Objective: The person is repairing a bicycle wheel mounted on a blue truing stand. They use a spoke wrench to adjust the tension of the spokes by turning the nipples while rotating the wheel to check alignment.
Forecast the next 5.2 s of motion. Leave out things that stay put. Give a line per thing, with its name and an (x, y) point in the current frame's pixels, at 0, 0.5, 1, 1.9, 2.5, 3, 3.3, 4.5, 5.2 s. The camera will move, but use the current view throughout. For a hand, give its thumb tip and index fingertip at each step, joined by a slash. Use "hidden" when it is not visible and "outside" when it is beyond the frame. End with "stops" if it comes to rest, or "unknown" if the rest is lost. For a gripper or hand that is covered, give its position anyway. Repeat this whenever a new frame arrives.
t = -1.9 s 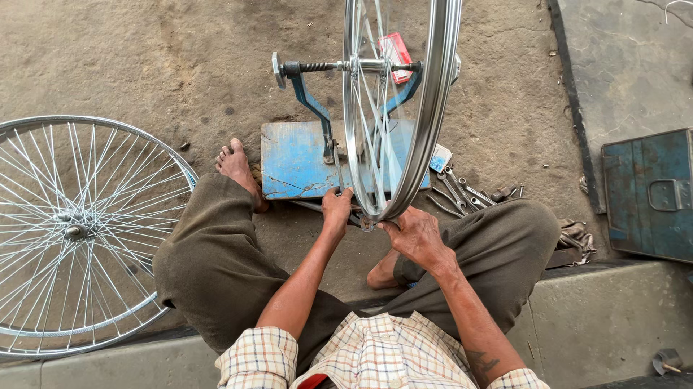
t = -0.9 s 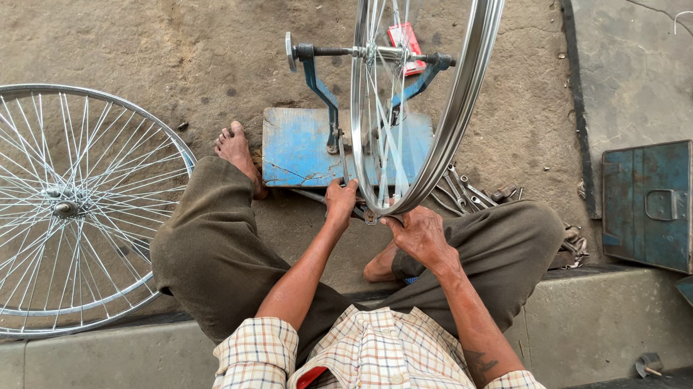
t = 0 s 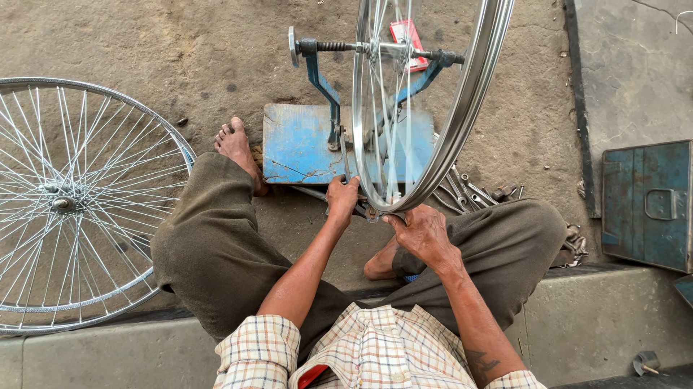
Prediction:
right hand: (387, 219)/(394, 215) (384, 214)/(382, 206) (429, 209)/(436, 198) (417, 199)/(427, 203) (396, 221)/(400, 214) (384, 214)/(387, 206) (383, 213)/(384, 208) (404, 315)/(405, 310) (428, 289)/(431, 284)

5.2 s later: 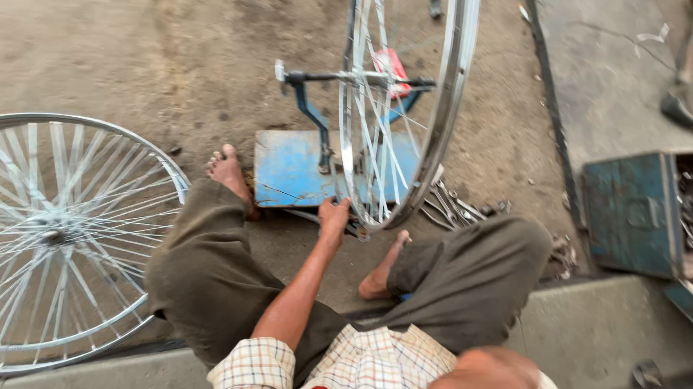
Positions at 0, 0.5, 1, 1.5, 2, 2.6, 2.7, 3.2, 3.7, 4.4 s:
chrome spoked bicycle wheel: (394, 89) (394, 89) (406, 88) (410, 91) (410, 94) (404, 88) (404, 87) (404, 88) (413, 88) (399, 89)
small round spoke wrench: hidden hidden (390, 189) (386, 174) (386, 196) (374, 202) (373, 201) (371, 203) (374, 204) hidden
left hand: (349, 198)/(342, 197) (351, 196)/(342, 196) (353, 198)/(344, 195) (356, 204)/(347, 202) (357, 202)/(342, 200) (356, 197)/(343, 196) (356, 197)/(344, 196) (355, 198)/(341, 196) (356, 198)/(345, 195) (338, 215)/(335, 216)
right hand: (423, 288)/(426, 283) (428, 226)/(428, 225) (400, 186)/(402, 173) (395, 175)/(396, 165) (387, 192)/(386, 178) (378, 200)/(379, 193) (376, 200)/(379, 192) (373, 203)/(378, 186) (374, 203)/(374, 186) (376, 209)/(373, 206)

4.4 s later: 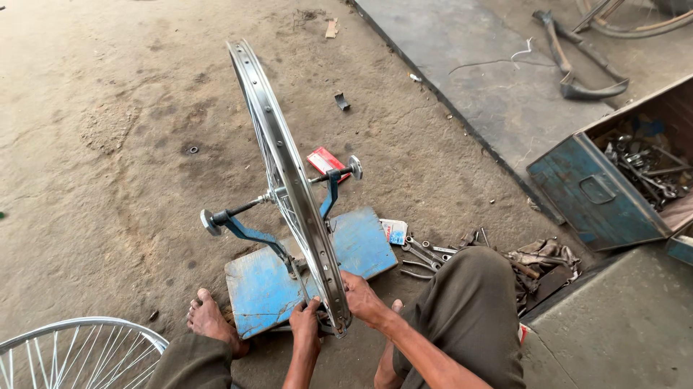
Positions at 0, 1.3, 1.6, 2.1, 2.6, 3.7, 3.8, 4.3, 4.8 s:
chrome spoked bicycle wheel: (290, 190) (290, 178) (288, 177) (281, 176) (286, 177) (298, 161) (297, 164) (311, 159) (304, 159)
small round spoke wrench: hidden hidden hidden hidden hidden (327, 276) (326, 280) (337, 261) (327, 268)
left hand: (317, 298)/(317, 299) (307, 278)/(304, 277) (304, 276)/(306, 276) (302, 276)/(307, 277) (306, 274)/(301, 275) (318, 274)/(315, 273) (318, 274)/(315, 273) (324, 270)/(322, 268) (320, 262)/(311, 264)
right hand: (328, 294)/(327, 291) (324, 279)/(314, 271) (323, 273)/(317, 264) (331, 256)/(329, 250) (325, 264)/(320, 254) (325, 279)/(330, 271) (324, 279)/(330, 272) (335, 265)/(336, 250) (327, 261)/(330, 259)

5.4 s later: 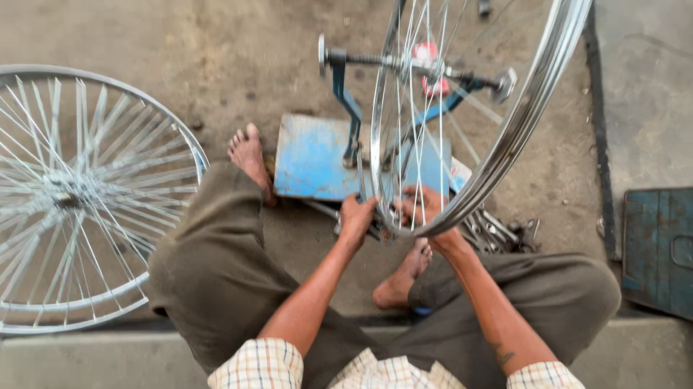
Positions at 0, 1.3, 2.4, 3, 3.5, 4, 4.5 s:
chrome spoked bicycle wheel: (450, 80) (432, 100) (412, 107) (411, 112) (431, 114) (439, 111) (439, 114)
small round spoke wrench: (396, 207) (390, 231) hidden hidden (396, 234) (396, 233) hidden
left hand: (376, 202)/(366, 203) (369, 217)/(361, 213) (368, 225)/(352, 219) (367, 222)/(356, 219) (372, 220)/(363, 216) (376, 219)/(367, 216) (377, 214)/(364, 213)
right hand: (403, 205)/(405, 197) (391, 233)/(395, 224) (391, 237)/(396, 233) (393, 234)/(390, 225) (402, 233)/(393, 221) (398, 234)/(392, 225) (477, 217)/(472, 206)

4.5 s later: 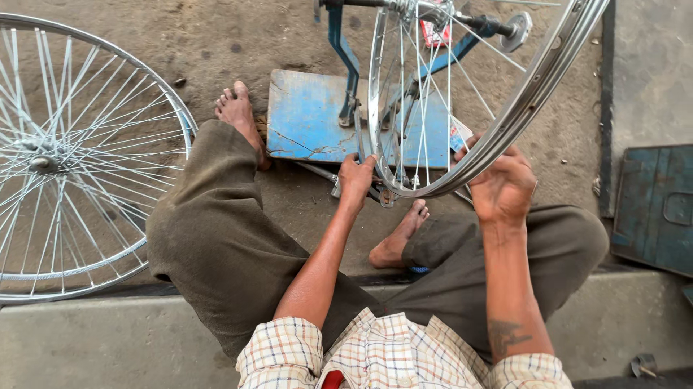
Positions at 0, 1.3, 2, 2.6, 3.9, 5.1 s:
chrome spoked bicycle wheel: (455, 39) (459, 57) (459, 57) (459, 57) (459, 57) (460, 45)
right hand: (490, 155)/(485, 144) (395, 232)/(393, 227) (393, 233)/(393, 228) (399, 226)/(400, 218) (419, 215)/(420, 206) (506, 161)/(493, 151)

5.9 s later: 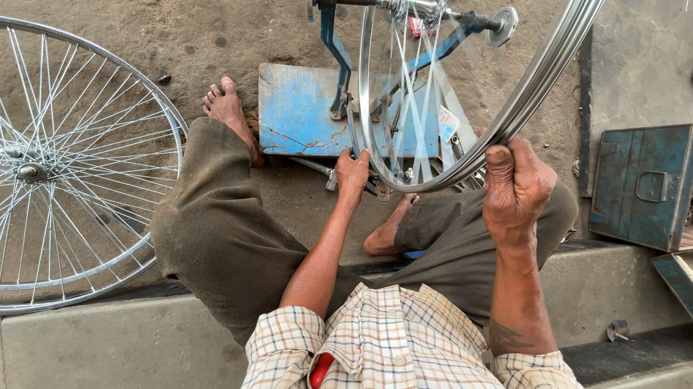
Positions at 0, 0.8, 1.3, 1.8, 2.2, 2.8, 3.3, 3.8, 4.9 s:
left hand: (367, 153)/(352, 149) (367, 150)/(351, 148) (366, 151)/(352, 149) (367, 152)/(353, 149) (367, 152)/(352, 150) (354, 144)/(343, 150) (353, 144)/(345, 142) (353, 150)/(348, 142) (361, 151)/(348, 145)
right hand: (494, 148)/(486, 154) (449, 183)/(442, 178) (396, 224)/(396, 218) (396, 225)/(396, 218) (398, 222)/(397, 215) (429, 194)/(431, 193) (428, 191)/(431, 189) (426, 189)/(428, 185) (488, 163)/(481, 151)

